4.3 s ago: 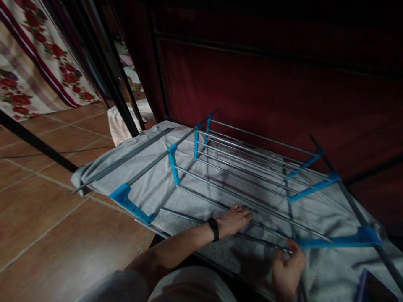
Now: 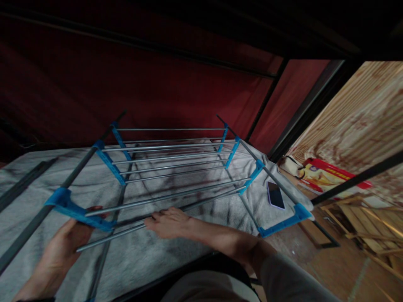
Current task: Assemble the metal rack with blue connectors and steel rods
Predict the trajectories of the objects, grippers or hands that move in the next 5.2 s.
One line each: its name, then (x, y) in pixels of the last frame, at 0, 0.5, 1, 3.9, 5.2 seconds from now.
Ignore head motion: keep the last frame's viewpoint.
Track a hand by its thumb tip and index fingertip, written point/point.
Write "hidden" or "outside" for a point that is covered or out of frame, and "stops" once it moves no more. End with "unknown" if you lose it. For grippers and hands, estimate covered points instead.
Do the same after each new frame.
steel rod: (173, 214) (176, 209) (187, 204) (188, 201) (190, 202)
right hand: (153, 227)/(150, 225) (155, 222)/(154, 219) (157, 216)/(156, 215) (105, 228)/(103, 225) (108, 231)/(106, 221)

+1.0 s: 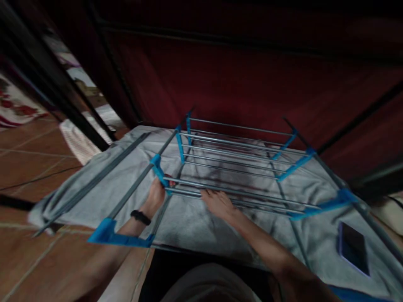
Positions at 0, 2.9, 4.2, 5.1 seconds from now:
right hand: (203, 199)/(201, 197) (168, 191)/(166, 188) (170, 194)/(169, 186) (182, 186)/(182, 187)

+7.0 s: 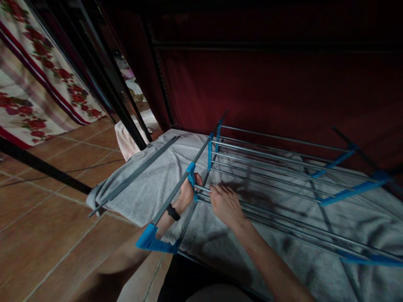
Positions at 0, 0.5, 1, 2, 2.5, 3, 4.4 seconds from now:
steel rod: (266, 220) (267, 220) (267, 221) (271, 224) (273, 228) stops
left hand: (194, 174)/(202, 185) (194, 173)/(201, 185) (193, 171)/(201, 186) (197, 176)/(203, 185) (190, 163)/(202, 174) (187, 164)/(202, 176) (135, 193)/(132, 191)
right hand: (210, 193)/(208, 192) (205, 192)/(207, 195) (206, 192)/(207, 195) (204, 191)/(205, 193) (235, 200)/(235, 197) (238, 204)/(238, 204) (255, 224)/(247, 209)

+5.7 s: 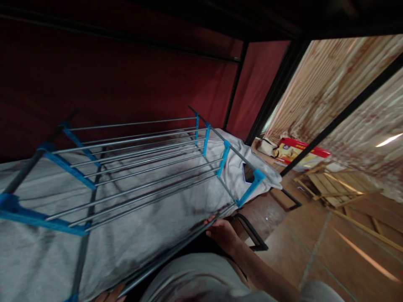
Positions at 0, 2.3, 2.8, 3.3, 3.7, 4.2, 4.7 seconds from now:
metal rack with blue connectors: (157, 172) (157, 172) (157, 172) (157, 172) (164, 181) stops
steel rod: (186, 243) (184, 247) (182, 252) (178, 255) (179, 246) stops

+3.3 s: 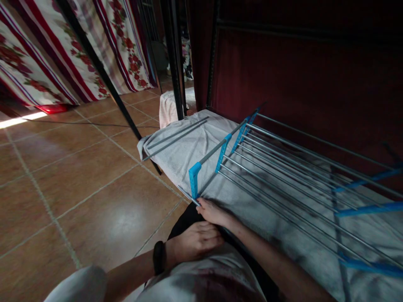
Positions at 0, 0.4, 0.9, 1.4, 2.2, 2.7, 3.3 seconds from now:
steel rod: (255, 256) (255, 248) (253, 247) (253, 245) (253, 246) stops
left hand: (218, 247)/(222, 245) (197, 191)/(201, 191) (197, 189)/(200, 191) (196, 187)/(198, 190) (197, 186)/(199, 187) (198, 187)/(200, 187) (199, 187)/(201, 184)
right hand: (198, 208)/(194, 206) (196, 204)/(193, 204) (196, 202)/(192, 201) (195, 196)/(192, 193) (196, 198)/(194, 198) (197, 197)/(195, 196) (198, 197)/(197, 193)

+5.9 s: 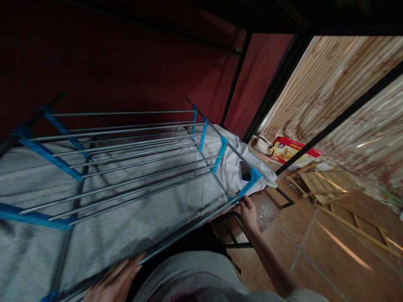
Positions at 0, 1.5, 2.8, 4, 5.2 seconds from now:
metal rack with blue connectors: (154, 168) (139, 188) (136, 189) (139, 188) (136, 188)
steel rod: hidden (164, 249) (155, 251) (158, 247) (155, 247)
right hand: (240, 203)/(236, 193) (198, 226)/(193, 219) outside outside (68, 300)/outside

